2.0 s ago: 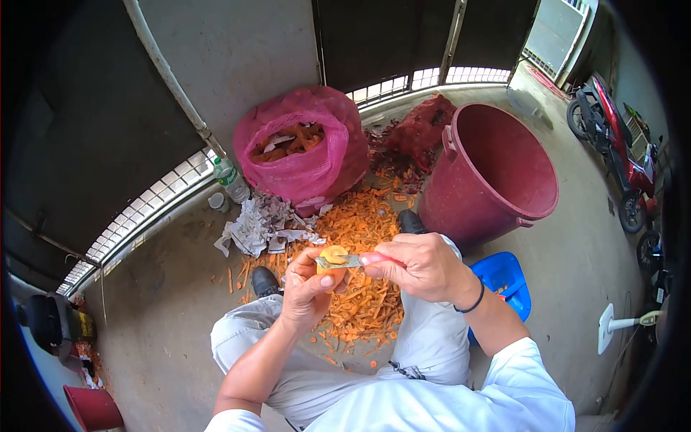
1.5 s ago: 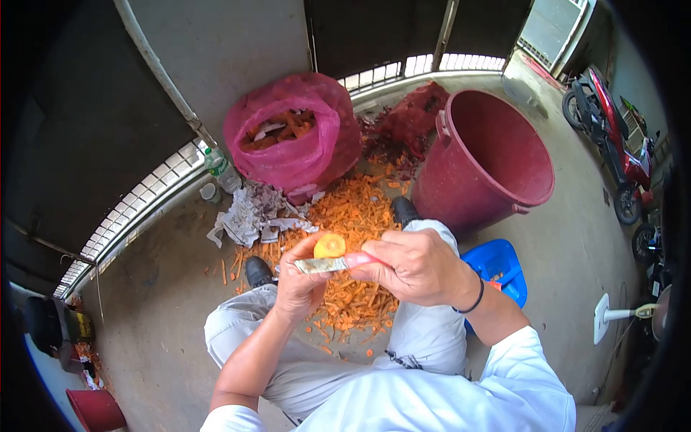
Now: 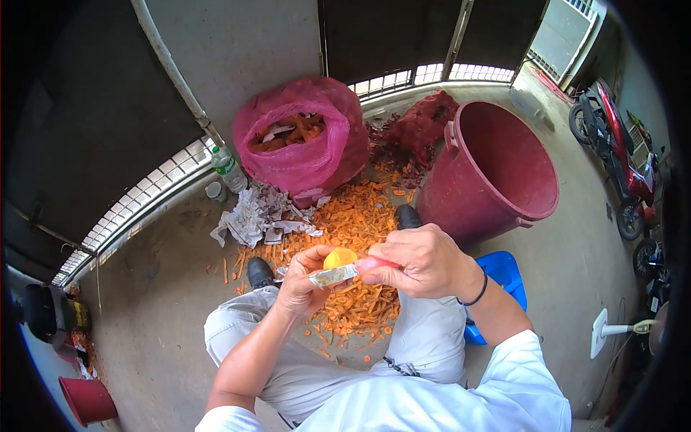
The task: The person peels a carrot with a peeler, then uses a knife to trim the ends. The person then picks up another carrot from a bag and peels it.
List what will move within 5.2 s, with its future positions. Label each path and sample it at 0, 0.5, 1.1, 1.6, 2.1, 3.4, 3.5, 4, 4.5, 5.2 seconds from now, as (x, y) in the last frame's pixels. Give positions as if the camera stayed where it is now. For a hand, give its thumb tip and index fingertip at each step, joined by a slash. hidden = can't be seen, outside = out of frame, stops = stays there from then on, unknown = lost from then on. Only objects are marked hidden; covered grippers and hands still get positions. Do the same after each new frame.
short peeled carrot: (340, 262) (336, 270) (332, 260) (337, 271) (338, 257) (345, 278) (339, 269) (336, 266) (336, 265) (336, 272)
knife with pink-red handle: (355, 268) (367, 248) (361, 268) (356, 280) (363, 269) (367, 256) (367, 263) (355, 281) (355, 280) (374, 246)
left hand: (321, 278)/(335, 250) (319, 283)/(335, 253) (312, 275)/(332, 248) (318, 282)/(341, 256) (319, 273)/(343, 248) (325, 290)/(347, 264) (318, 283)/(338, 255) (318, 279)/(330, 252) (316, 278)/(330, 252) (315, 285)/(334, 256)
right hand: (371, 282)/(376, 262) (376, 260)/(390, 253) (373, 279)/(386, 264) (369, 293)/(386, 275) (376, 282)/(389, 266) (379, 271)/(395, 257) (379, 275)/(396, 261) (370, 294)/(383, 271) (371, 294)/(383, 269) (384, 263)/(401, 248)

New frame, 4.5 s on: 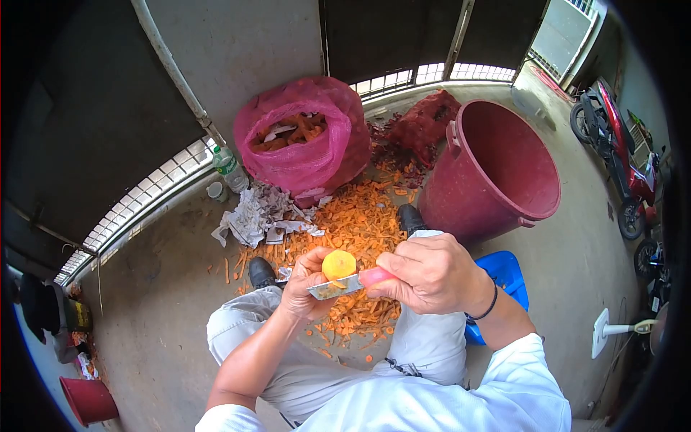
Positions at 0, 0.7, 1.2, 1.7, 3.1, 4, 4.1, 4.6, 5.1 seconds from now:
short peeled carrot: (339, 266) (339, 273) (337, 278) (340, 256) (365, 231) (359, 221) (367, 215) (367, 231) (366, 229)
knife with pink-red handle: (358, 281) (377, 247) (380, 226) (406, 211) (412, 178) (411, 203) (420, 202) (414, 236) (411, 248)
left hand: (319, 279)/(332, 252) (317, 286)/(337, 257) (314, 293)/(335, 264) (322, 264)/(346, 244) (339, 245)/(336, 235) (256, 213)/(266, 215) (262, 213)/(271, 213) (344, 236)/(338, 220) (346, 230)/(356, 230)
right hand: (374, 295)/(386, 270) (387, 264)/(404, 248) (388, 241)/(404, 231) (392, 232)/(385, 211) (391, 195)/(392, 206) (373, 242)/(379, 220) (378, 238)/(387, 210) (381, 252)/(390, 226) (379, 250)/(390, 227)

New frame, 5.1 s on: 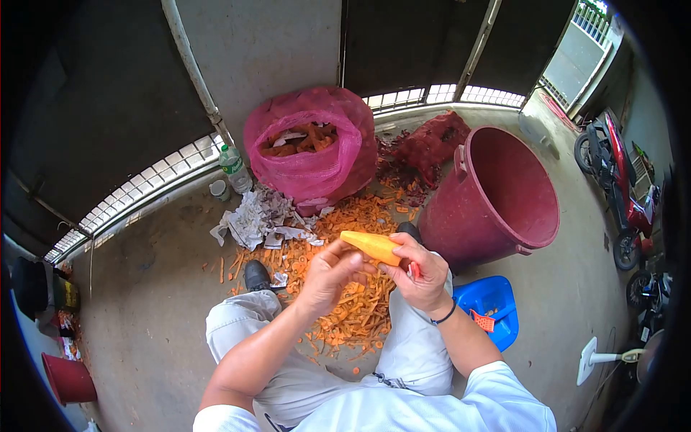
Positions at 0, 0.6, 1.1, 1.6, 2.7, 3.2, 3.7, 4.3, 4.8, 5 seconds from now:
short peeled carrot: (373, 246) (507, 215) hidden hidden hidden hidden hidden hidden hidden hidden
knife with pink-red handle: (415, 269) (512, 198) (486, 271) (483, 294) hidden hidden hidden hidden hidden hidden
orange Y-shaped peeler: (482, 321) (482, 321) (482, 321) (482, 321) (448, 222) (361, 238) (382, 230) (382, 231) (382, 232) (379, 218)
long tapered carrot: hidden hidden hidden hidden hidden hidden hidden (302, 139) (308, 119) (303, 128)
left hand: (354, 246)/(363, 247) (319, 225)/(326, 236) (317, 226)/(337, 252) (338, 233)/(347, 252) (321, 233)/(313, 226) (314, 134)/(310, 122) (321, 130)/(323, 123) (313, 140)/(311, 131) (314, 124)/(305, 115) (305, 130)/(300, 122)
right hand: (383, 268)/(397, 247) (508, 213)/(516, 202) (489, 282)/(492, 275) (488, 305)/(491, 296) (452, 242)/(447, 210) (379, 242)/(370, 231) (400, 234)/(394, 225) (400, 236)/(393, 228) (401, 238)/(394, 228) (391, 228)/(384, 212)

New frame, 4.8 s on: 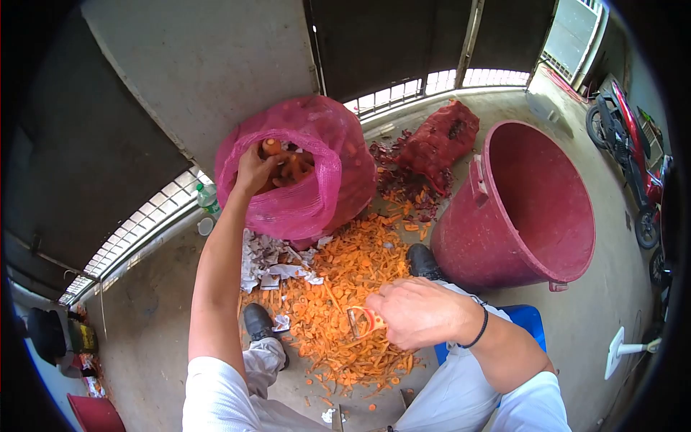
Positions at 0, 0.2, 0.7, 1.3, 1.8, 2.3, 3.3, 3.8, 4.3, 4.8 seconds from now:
orange Y-shaped peeler: (369, 320) (362, 306) (353, 295) (371, 264) (334, 329) (307, 362) (306, 373) (371, 263) (298, 365) (400, 230)
long tapered carrot: (271, 150) (256, 173) (273, 303) (296, 352) (275, 323) (297, 326) (306, 339) (285, 340) (295, 332) (291, 349)
left hand: (278, 156)/(267, 145) (257, 176)/(252, 163) (227, 313)/(243, 288) (269, 342)/(309, 335) (259, 310)/(281, 306) (282, 315)/(299, 306) (291, 335)/(308, 318) (269, 329)/(293, 319) (278, 324)/(297, 315) (274, 335)/(299, 331)
right hand: (397, 326)/(387, 309) (380, 320)/(371, 294) (335, 330)/(342, 304) (353, 305)/(349, 277) (340, 339)/(324, 321) (322, 364)/(310, 357) (319, 362)/(308, 356) (377, 268)/(375, 254) (312, 361)/(301, 351) (411, 229)/(413, 213)

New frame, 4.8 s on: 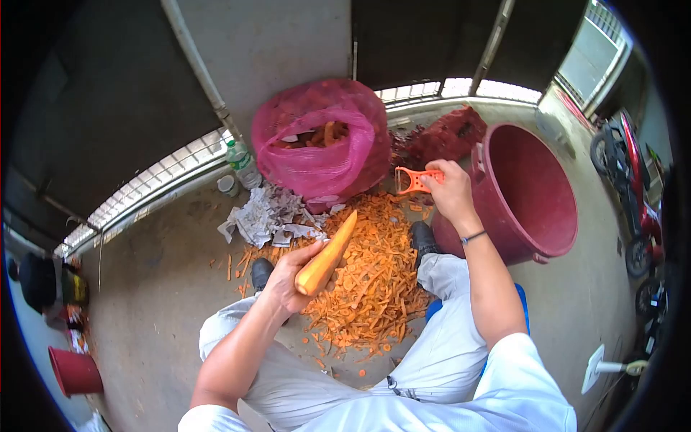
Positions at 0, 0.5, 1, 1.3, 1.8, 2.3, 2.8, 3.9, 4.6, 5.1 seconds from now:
orange Y-shaped peeler: (418, 180) (344, 257) (425, 181) (365, 231) (355, 252) (383, 213) (356, 249) (384, 215) (365, 239) (382, 221)
long tapered carrot: (327, 257) (328, 247) (341, 269) (324, 252) (334, 252) (328, 250) (333, 252) (341, 258) (341, 259) (332, 255)
left hand: (316, 240)/(335, 243) (318, 237)/(331, 239) (330, 258)/(351, 251) (315, 241)/(334, 239) (322, 242)/(338, 239) (315, 241)/(333, 242) (318, 246)/(332, 241) (328, 251)/(344, 244) (325, 250)/(339, 253) (318, 244)/(336, 249)
right hand: (426, 178)/(429, 167) (354, 255)/(350, 239) (430, 180)/(433, 170) (369, 233)/(370, 220) (361, 251)/(358, 237) (390, 212)/(392, 202) (359, 248)/(359, 235) (390, 214)/(389, 205) (373, 239)/(373, 227) (385, 220)/(387, 208)

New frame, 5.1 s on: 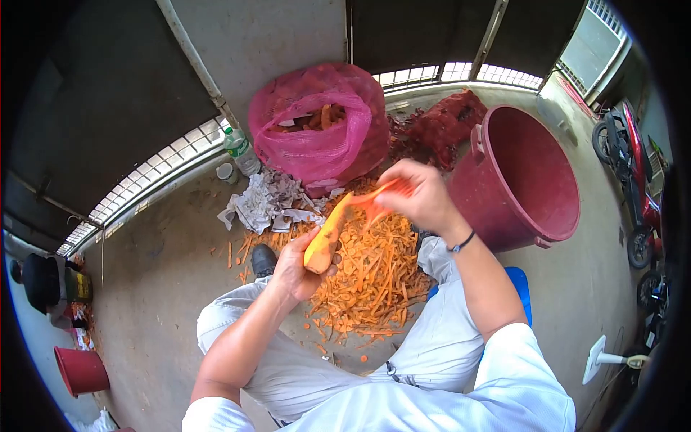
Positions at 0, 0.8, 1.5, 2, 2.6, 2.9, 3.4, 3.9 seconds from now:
orange Y-shaped peeler: (378, 200) (355, 237) (350, 235) (348, 237) (375, 197) (409, 169) (345, 248) (411, 166)
long tapered carrot: (328, 235) (339, 245) (334, 239) (324, 232) (339, 250) (334, 240) (334, 234) (333, 240)
left hand: (313, 225)/(332, 230) (325, 230)/(341, 235) (319, 232)/(336, 232) (309, 225)/(327, 227) (325, 235)/(340, 241) (318, 230)/(337, 234) stops
right hand: (380, 198)/(382, 186) (364, 229)/(361, 215) (357, 229)/(359, 215) (355, 231)/(358, 217) (384, 195)/(382, 185) (416, 166)/(421, 158) (351, 243)/(348, 230) (417, 161)/(424, 154)

